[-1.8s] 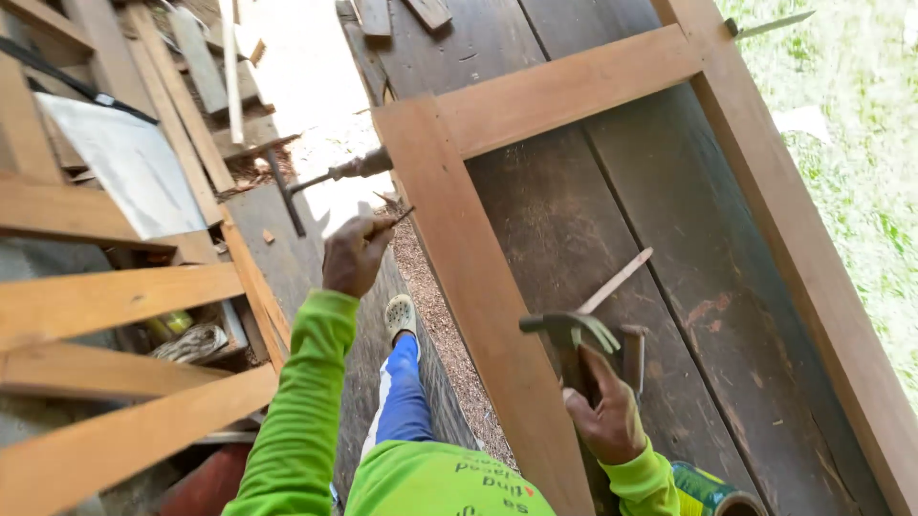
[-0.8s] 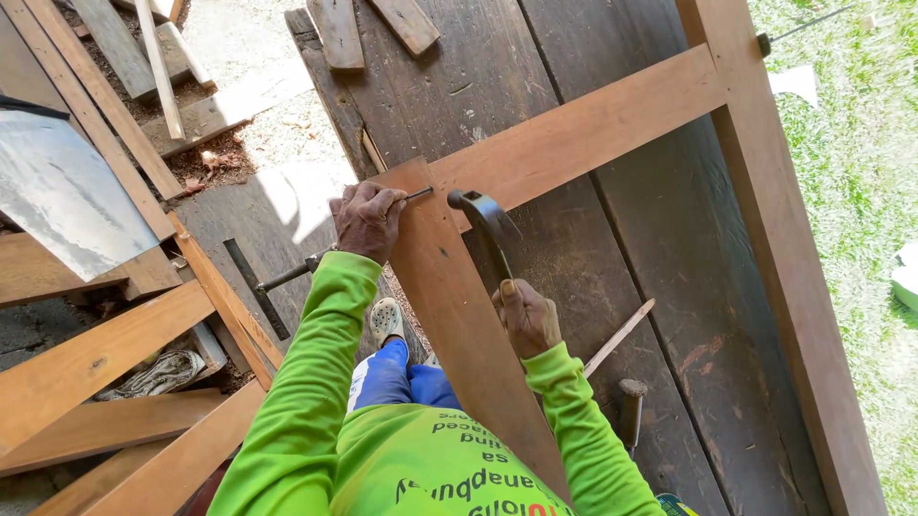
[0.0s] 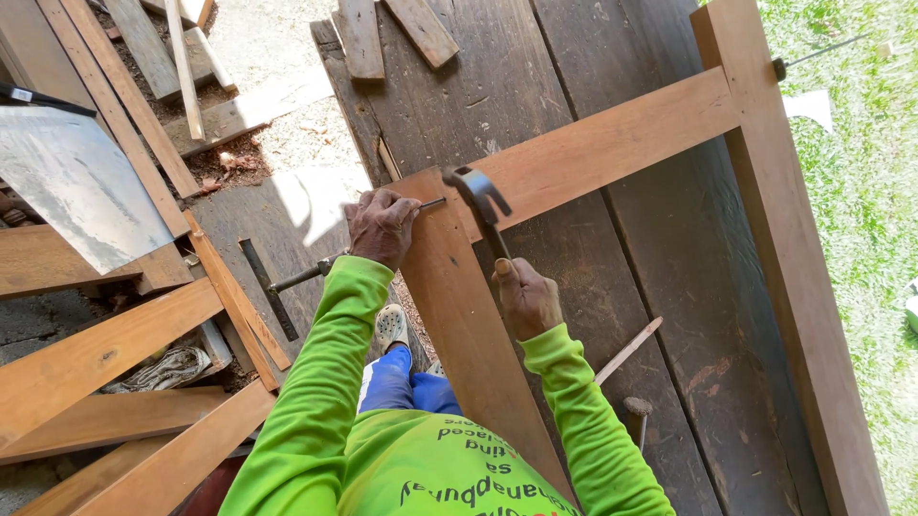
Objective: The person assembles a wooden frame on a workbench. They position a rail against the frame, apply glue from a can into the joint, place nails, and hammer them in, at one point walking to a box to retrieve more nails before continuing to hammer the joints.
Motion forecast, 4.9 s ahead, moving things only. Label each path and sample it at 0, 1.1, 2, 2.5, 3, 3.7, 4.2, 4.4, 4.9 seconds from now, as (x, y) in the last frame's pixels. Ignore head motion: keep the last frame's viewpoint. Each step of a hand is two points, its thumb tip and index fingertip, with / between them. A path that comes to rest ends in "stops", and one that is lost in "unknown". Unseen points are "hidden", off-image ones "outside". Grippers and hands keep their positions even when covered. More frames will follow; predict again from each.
claw hammer: (488, 226) (484, 242) (497, 238) (518, 274) (505, 267) (531, 274) (490, 263) (506, 257) (536, 287)
large metal nail: (427, 205) (425, 208) (423, 190) (440, 236) (440, 236) (439, 238) (438, 238) (438, 238) (453, 213)
left hand: (415, 210)/(416, 208) (414, 212)/(415, 210) (407, 204)/(410, 200) (427, 241)/(426, 239) (426, 241)/(426, 239) (426, 241)/(426, 240) (426, 241)/(426, 238) (424, 242)/(426, 241) (435, 228)/(440, 222)
right hand: (501, 262)/(500, 283) (489, 270)/(496, 282) (506, 281)/(501, 305) (526, 315)/(511, 338) (518, 310)/(507, 326) (519, 308)/(507, 316) (509, 300)/(510, 310) (511, 297)/(515, 313) (540, 323)/(520, 344)

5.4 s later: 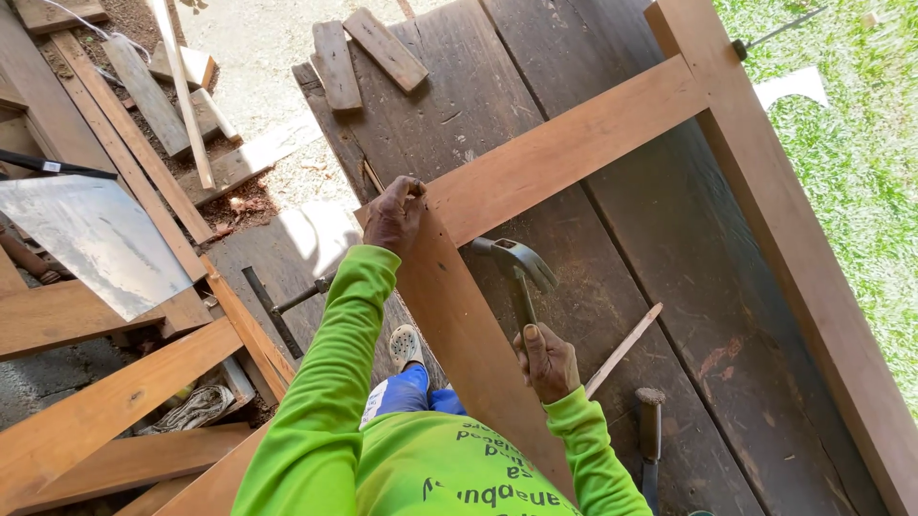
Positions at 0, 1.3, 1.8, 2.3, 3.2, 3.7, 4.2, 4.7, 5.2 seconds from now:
claw hammer: (519, 290) (475, 213) (488, 206) (491, 223) (498, 256) (486, 262) (506, 264) (491, 263) (604, 333)
large metal nail: (413, 193) (427, 199) (428, 195) (427, 195) (437, 223) (437, 231) (442, 231) (445, 228) (477, 205)
left hand: (421, 198)/(418, 189) (428, 206)/(429, 199) (427, 205)/(428, 199) (427, 203)/(426, 200) (441, 232)/(438, 228) (440, 235)/(446, 227) (441, 237)/(444, 226) (443, 235)/(446, 228) (481, 214)/(484, 205)
right hand: (532, 327)/(519, 348) (491, 264)/(500, 266) (498, 259)/(511, 266) (496, 278)/(508, 282) (505, 311)/(512, 312) (497, 308)/(510, 310) (509, 313)/(522, 310) (503, 309)/(519, 303) (598, 374)/(598, 378)

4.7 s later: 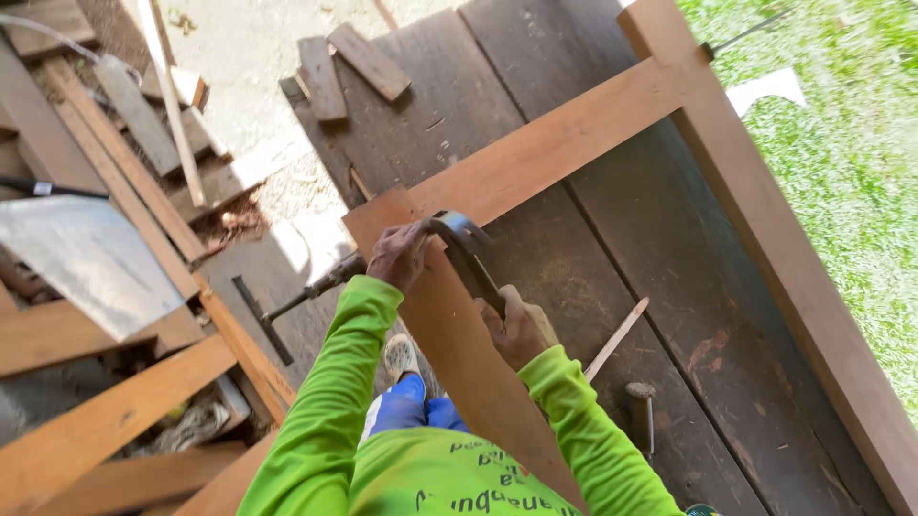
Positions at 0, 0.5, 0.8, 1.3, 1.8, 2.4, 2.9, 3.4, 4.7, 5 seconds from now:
claw hammer: (472, 259) (588, 324) (647, 296) (709, 184) (740, 72) (721, 41) (726, 44) (729, 67) (748, 67) (772, 48)
large metal nail: (429, 229) (458, 205) (586, 122) (657, 62) (662, 57) (666, 54) (665, 54) (664, 54) (689, 75) (690, 75)
left hand: (427, 237)/(430, 230) (462, 213)/(464, 205) (573, 131)/(575, 121) (647, 67)/(644, 66) (655, 59)/(652, 57) (655, 59)/(655, 54) (654, 61)/(653, 59) (654, 63)/(652, 60) (681, 79)/(679, 78) (681, 79)/(680, 77)
right hand: (485, 303)/(501, 297) (584, 364)/(584, 369) (630, 324)/(622, 337) (685, 217)/(697, 208) (716, 115)/(751, 86) (701, 88)/(734, 53) (704, 92)/(738, 58) (701, 112)/(739, 82) (717, 115)/(759, 82) (736, 99)/(779, 66)

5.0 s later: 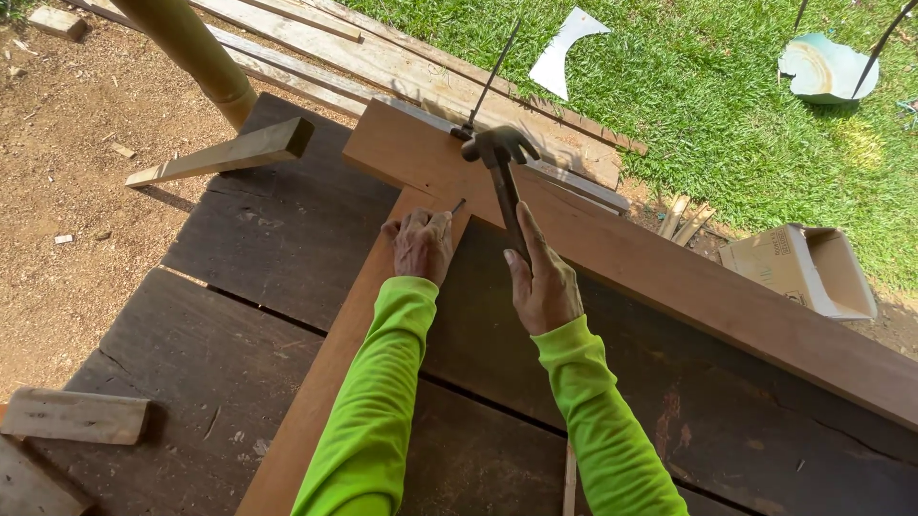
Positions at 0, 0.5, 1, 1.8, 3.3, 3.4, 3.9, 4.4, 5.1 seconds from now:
claw hammer: (505, 183) (515, 187) (489, 220) (554, 234) (500, 118) (457, 164) (503, 173) (537, 178) (507, 190)
large metal nail: (456, 208) (453, 209) (453, 214) (427, 150) (428, 169) (428, 165) (415, 163) (461, 177) (466, 185)
left hand: (449, 218)/(447, 214) (447, 218)/(445, 216) (446, 220)/(444, 221) (431, 162)/(430, 155) (433, 170)/(428, 173) (433, 173)/(429, 175) (434, 170)/(431, 172) (470, 183)/(466, 185) (470, 190)/(468, 187)
right hand: (509, 254)/(526, 203) (510, 258)/(531, 209) (498, 273)/(513, 227) (551, 300)/(569, 257) (491, 210)/(505, 153) (484, 227)/(487, 168) (514, 247)/(530, 190) (543, 258)/(564, 201) (520, 259)/(533, 200)

